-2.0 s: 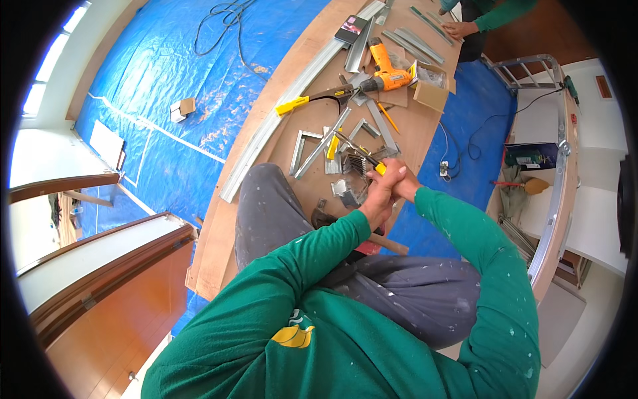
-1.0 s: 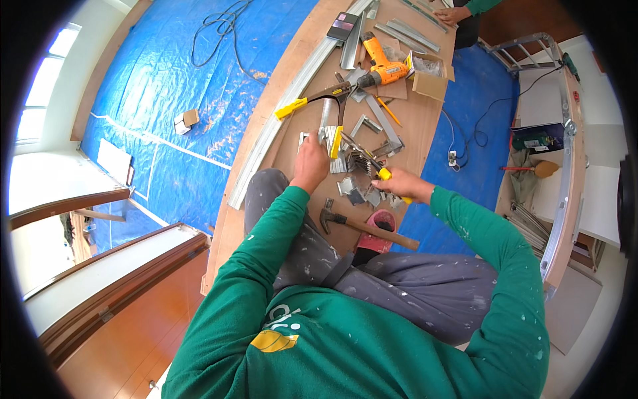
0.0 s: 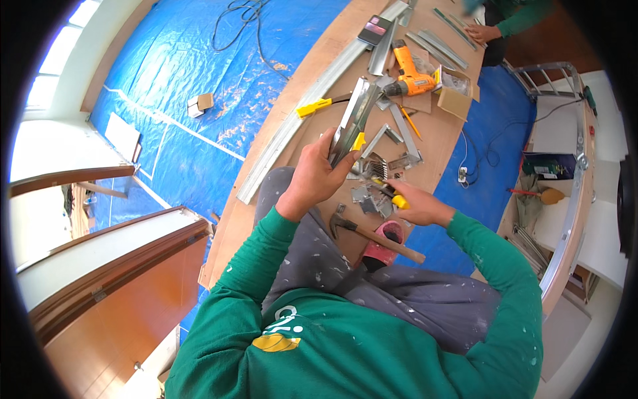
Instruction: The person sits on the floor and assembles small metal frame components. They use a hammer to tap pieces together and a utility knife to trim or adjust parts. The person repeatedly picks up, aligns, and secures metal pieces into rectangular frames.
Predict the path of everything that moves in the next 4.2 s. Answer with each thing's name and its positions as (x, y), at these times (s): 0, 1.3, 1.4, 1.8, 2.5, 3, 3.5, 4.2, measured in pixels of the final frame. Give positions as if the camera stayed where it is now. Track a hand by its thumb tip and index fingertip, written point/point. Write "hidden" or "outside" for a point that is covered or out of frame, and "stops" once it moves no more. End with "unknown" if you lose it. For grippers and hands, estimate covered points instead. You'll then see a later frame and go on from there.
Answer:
yellow-handled tin snips: (384, 188) (415, 208) (415, 211) (417, 210) (424, 199) (416, 192) (417, 181) (407, 174)
short metal channel piece: (351, 125) (345, 179) (344, 184) (357, 189) (377, 174) (380, 163) (364, 143) (345, 143)
left hand: (356, 153)/(347, 137) (347, 198)/(339, 170) (348, 200)/(338, 173) (353, 204)/(346, 179) (367, 196)/(363, 166) (372, 185)/(368, 161) (362, 166)/(352, 149) (353, 163)/(335, 137)
right hand: (397, 210)/(387, 182) (435, 252)/(433, 205) (434, 254)/(433, 211) (421, 252)/(430, 218) (426, 226)/(441, 220) (419, 217)/(434, 215) (417, 208)/(433, 193) (411, 205)/(425, 187)

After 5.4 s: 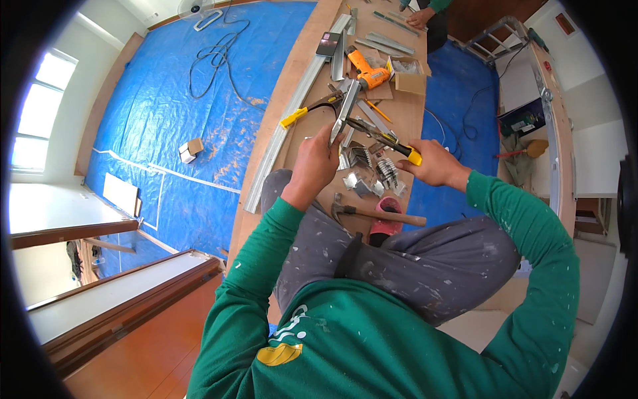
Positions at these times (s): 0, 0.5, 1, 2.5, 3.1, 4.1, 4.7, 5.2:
yellow-handled tin snips: (387, 141) (390, 131) (364, 183) (363, 198) stops
short metal channel piece: (342, 118) (339, 111) (320, 152) (372, 119) (375, 123) (394, 113) (336, 154) (329, 121)
left hand: (340, 138)/(336, 129) (338, 129)/(332, 126) (337, 168)/(327, 157) (375, 121)/(384, 135) (372, 112)/(379, 146) (388, 114)/(389, 144) (331, 165)/(324, 164) (330, 128)/(324, 135)
right hand: (397, 166)/(408, 157) (398, 154)/(407, 141) (367, 201)/(373, 172) (371, 29)/(352, 50) (351, 45)/(339, 63) (389, 9)/(335, 61) (346, 160)/(341, 145) (342, 114)/(349, 104)

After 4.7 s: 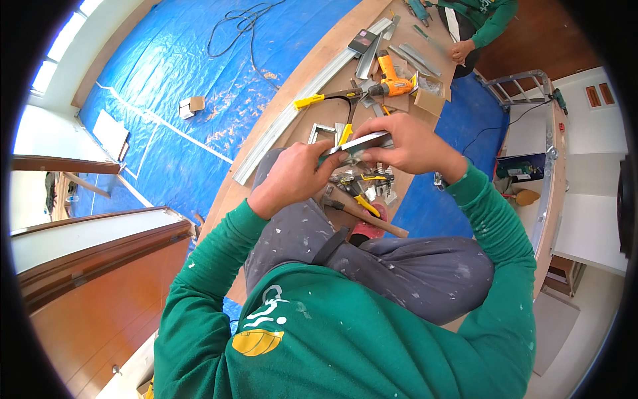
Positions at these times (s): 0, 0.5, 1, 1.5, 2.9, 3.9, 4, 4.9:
short metal channel piece: (351, 148) (349, 114) (360, 106) (368, 103) (376, 135) (372, 162) (372, 162) (358, 109)
left hand: (343, 158)/(334, 154) (349, 121)/(339, 126) (361, 113)/(352, 120) (372, 117)/(362, 138) (383, 139)/(383, 148) (375, 170)/(372, 174) (376, 171)/(373, 174) (349, 125)/(345, 129)
right hand: (361, 156)/(358, 140) (366, 111)/(375, 104) (371, 106)/(379, 102) (369, 112)/(374, 100) (380, 64)/(349, 72) (351, 119)/(330, 111) (350, 120)/(329, 112) (373, 74)/(344, 95)

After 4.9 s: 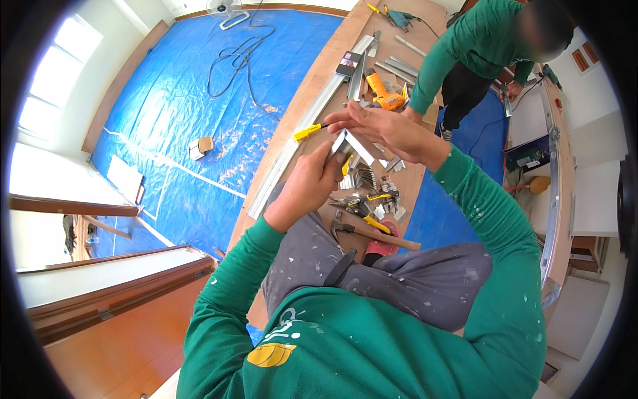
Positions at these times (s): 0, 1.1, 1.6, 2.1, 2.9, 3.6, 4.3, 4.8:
short metal channel piece: (345, 138) (306, 162) (308, 128) (312, 147) (302, 155) (266, 159) (388, 161) (402, 160)
wooden-handled claw hammer: (372, 234) (376, 228) (387, 124) (384, 96) (380, 101) (370, 145) (452, 193) (460, 177)
left hand: (340, 154)/(337, 158) (303, 183)/(294, 190) (307, 144)/(302, 154) (311, 165)/(297, 175) (305, 183)/(292, 195) (269, 168)/(268, 177) (388, 167)/(382, 174) (404, 170)/(400, 174)
right hand: (349, 103)/(331, 126) (369, 232)/(368, 224) (393, 139)/(393, 128) (393, 123)/(391, 108) (381, 126)/(387, 115) (375, 152)/(384, 152) (448, 185)/(447, 195) (462, 173)/(458, 187)

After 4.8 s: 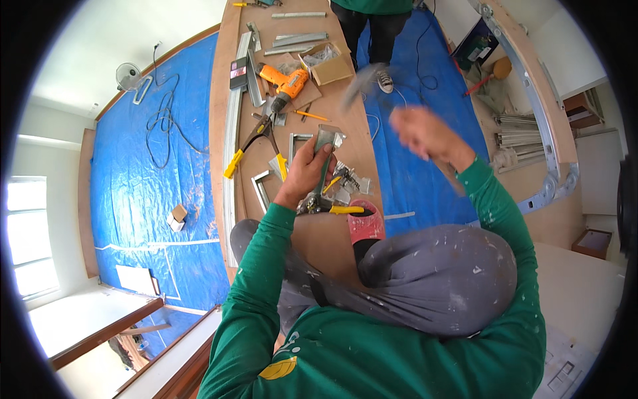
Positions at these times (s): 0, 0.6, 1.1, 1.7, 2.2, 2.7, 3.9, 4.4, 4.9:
short metal channel piece: (325, 140) (311, 146) (300, 147) (332, 148) (369, 139) (367, 140) (367, 139) (367, 133) (364, 132)
wooden-handled claw hammer: (401, 118) (424, 95) (427, 77) (406, 148) (411, 164) (400, 151) (396, 150) (415, 136) (405, 133)
left hand: (332, 149)/(333, 155) (318, 154)/(319, 159) (306, 156)/(309, 161) (329, 161)/(324, 164) (354, 144)/(354, 141) (355, 145)/(352, 143) (354, 145)/(351, 143) (362, 140)/(357, 143) (360, 140)/(359, 153)
right hand: (394, 117)/(401, 133) (411, 84)/(412, 103) (414, 72)/(411, 90) (403, 152)/(409, 163) (409, 166)/(414, 170) (398, 154)/(404, 156) (395, 153)/(401, 154) (408, 136)/(412, 142) (389, 133)/(394, 136)

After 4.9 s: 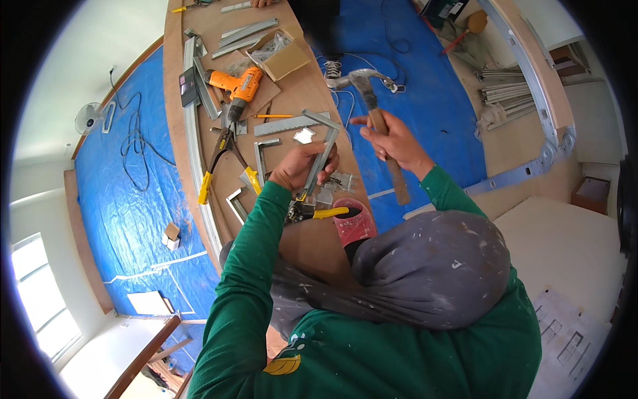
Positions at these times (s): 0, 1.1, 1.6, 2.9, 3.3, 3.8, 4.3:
short metal channel piece: (332, 131) (338, 121) (338, 122) (285, 103) (218, 135) (183, 199) (161, 243)
wooden-handled claw hammer: (380, 124) (384, 125) (372, 134) (343, 149) (305, 141) (276, 95) (224, 207)
left hand: (329, 141)/(330, 156) (324, 137)/(322, 135) (324, 137)/(321, 134) (286, 123)/(297, 115) (220, 156)/(239, 146) (210, 224)/(206, 212) (200, 261)/(192, 263)
right hand: (361, 128)/(367, 128) (371, 120)/(376, 127) (369, 137)/(378, 138) (337, 157)/(342, 148) (304, 148)/(305, 135) (278, 115)/(272, 95) (207, 200)/(196, 177)

